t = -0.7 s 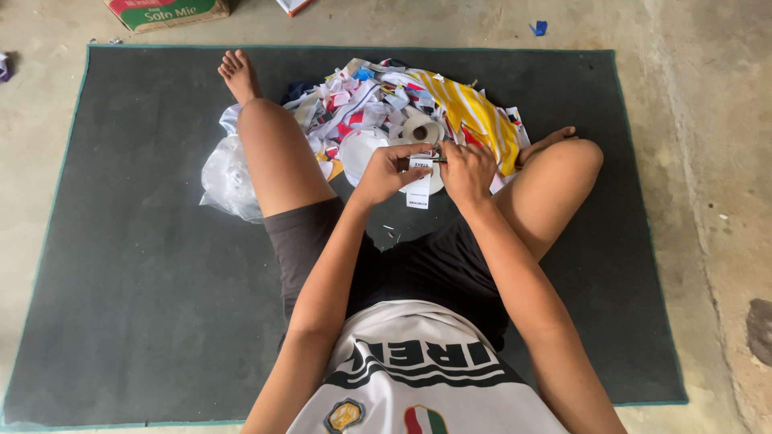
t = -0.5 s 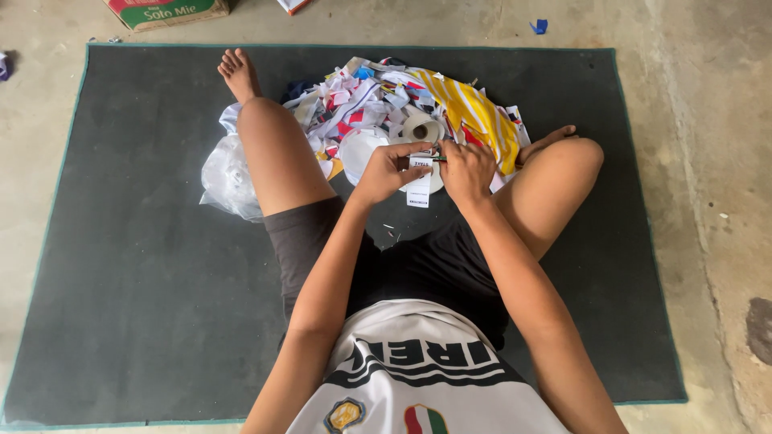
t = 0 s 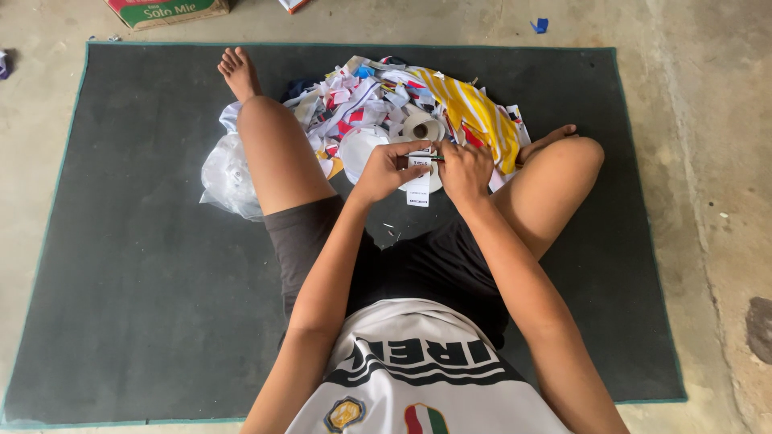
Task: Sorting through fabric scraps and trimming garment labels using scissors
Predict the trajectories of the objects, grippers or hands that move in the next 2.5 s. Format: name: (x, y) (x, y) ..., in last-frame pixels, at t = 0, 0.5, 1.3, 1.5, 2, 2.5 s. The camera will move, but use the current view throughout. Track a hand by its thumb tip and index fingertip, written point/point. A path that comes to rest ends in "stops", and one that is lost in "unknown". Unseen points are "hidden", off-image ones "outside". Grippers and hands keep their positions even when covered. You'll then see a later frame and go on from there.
scissors with red and green handles: (438, 157) (462, 141) (491, 136) (490, 138) (501, 139) (515, 140)
short white printed label: (419, 182) (412, 174) (414, 198) (409, 201) (392, 204) hidden
long white label strip: (422, 148) (411, 140) (439, 141) (439, 144) (453, 136) (470, 137)
left hand: (425, 171)/(428, 144) (419, 164)/(418, 131) (424, 189)/(436, 168) (424, 190)/(434, 173) (403, 194)/(409, 170) (365, 167)/(363, 159)
right hand: (436, 146)/(445, 150) (454, 139)/(458, 154) (478, 119)/(451, 118) (478, 120)/(454, 119) (506, 111)/(478, 108) (518, 114)/(490, 109)

